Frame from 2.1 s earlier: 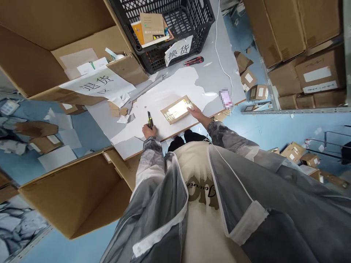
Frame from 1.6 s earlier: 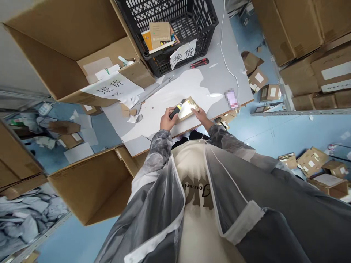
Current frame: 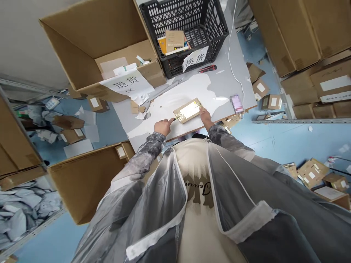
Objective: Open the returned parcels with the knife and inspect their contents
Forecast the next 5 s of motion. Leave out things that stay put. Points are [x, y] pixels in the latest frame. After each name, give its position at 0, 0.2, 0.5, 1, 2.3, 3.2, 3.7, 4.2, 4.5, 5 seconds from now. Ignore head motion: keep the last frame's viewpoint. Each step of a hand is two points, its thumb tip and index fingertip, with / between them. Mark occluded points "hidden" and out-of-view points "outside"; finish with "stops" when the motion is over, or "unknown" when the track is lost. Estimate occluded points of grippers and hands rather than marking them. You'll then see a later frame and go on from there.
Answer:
black and yellow utility knife: [171, 121] [172, 120] [174, 119] [172, 122] [158, 131] stops
left hand: [170, 126]/[173, 120] [172, 124]/[175, 119] [175, 122]/[177, 117] [174, 124]/[175, 119] [186, 120]/[178, 113] [185, 124]/[178, 120] [174, 112]/[174, 117] [172, 115]/[174, 119] [173, 116]/[176, 123] unknown
right hand: [200, 108]/[202, 108] [201, 105]/[204, 103] [189, 109]/[187, 102] [188, 109]/[187, 102] [194, 116]/[196, 109] unknown

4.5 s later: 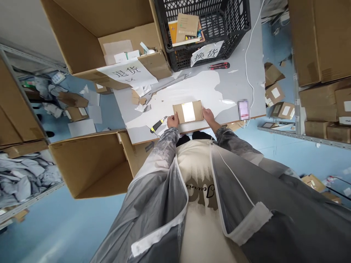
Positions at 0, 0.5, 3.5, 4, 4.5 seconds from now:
small taped cardboard parcel: [188, 113] [188, 109] [184, 108] [184, 107] [183, 104]
right hand: [201, 107]/[200, 110] [198, 118]/[199, 115] [195, 105]/[194, 109] [198, 107]/[196, 107] [189, 102]/[189, 98]

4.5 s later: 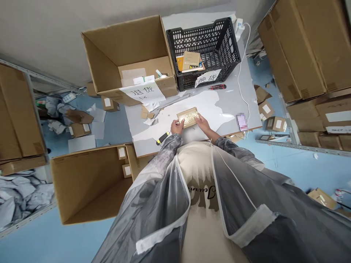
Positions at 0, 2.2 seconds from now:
small taped cardboard parcel: [188, 118] [195, 125]
right hand: [193, 115]/[193, 113] [210, 116]/[204, 122]

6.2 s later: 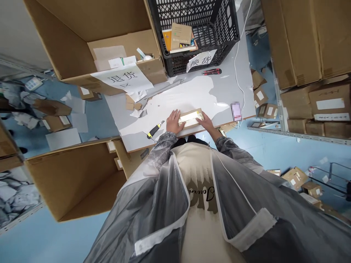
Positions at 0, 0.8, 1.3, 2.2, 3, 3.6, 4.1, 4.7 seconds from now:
small taped cardboard parcel: [190, 118] [189, 119] [192, 118] [195, 113] [194, 115] stops
black and yellow utility knife: [155, 130] [157, 126] [160, 127] [172, 127] [174, 130] [173, 134] [174, 127] [178, 130]
left hand: [187, 121]/[180, 111] [159, 121]/[154, 120] [162, 133]/[159, 129] [177, 126]/[174, 120] [179, 130]/[176, 124] [179, 133]/[176, 127] [181, 126]/[177, 120] [184, 132]/[182, 124]

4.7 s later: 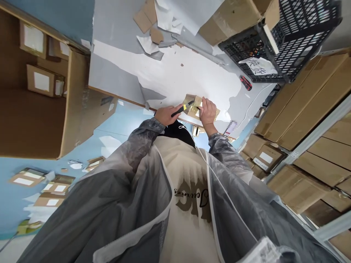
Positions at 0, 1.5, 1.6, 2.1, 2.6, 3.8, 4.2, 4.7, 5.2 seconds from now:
small taped cardboard parcel: [200, 108] [201, 106] [201, 106] [202, 105] [199, 102] [203, 98] [201, 101] [198, 107] [197, 111]
black and yellow utility knife: [180, 110] [179, 105] [179, 103] [177, 112] [167, 102] [181, 99] [178, 104] [174, 106] [170, 112]
left hand: [180, 115]/[180, 105] [177, 109]/[181, 100] [178, 108]/[181, 98] [176, 116]/[181, 108] [170, 106]/[166, 95] [183, 103]/[179, 91] [183, 107]/[178, 97] [177, 110]/[174, 100] [173, 115]/[172, 105]
right hand: [197, 107]/[202, 94] [187, 113]/[195, 105] [188, 112]/[195, 105] [192, 112]/[194, 104] [194, 105]/[200, 105] [198, 98]/[198, 85] [194, 99]/[192, 89] [191, 100]/[190, 92] [195, 97]/[194, 100]

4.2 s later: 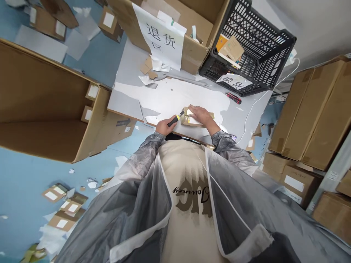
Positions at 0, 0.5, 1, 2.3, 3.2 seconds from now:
small taped cardboard parcel: [196, 118] [194, 123] [193, 126] [196, 122] [193, 121]
black and yellow utility knife: [174, 121] [172, 123] [168, 127] [174, 124] [163, 119]
left hand: [178, 122]/[175, 115] [174, 126]/[173, 118] [171, 130]/[171, 122] [173, 128]/[176, 121] [163, 122]/[164, 115]
right hand: [189, 116]/[187, 108] [186, 117]/[186, 111] [189, 113]/[190, 116] [190, 129]/[190, 124] [201, 126]/[207, 125]

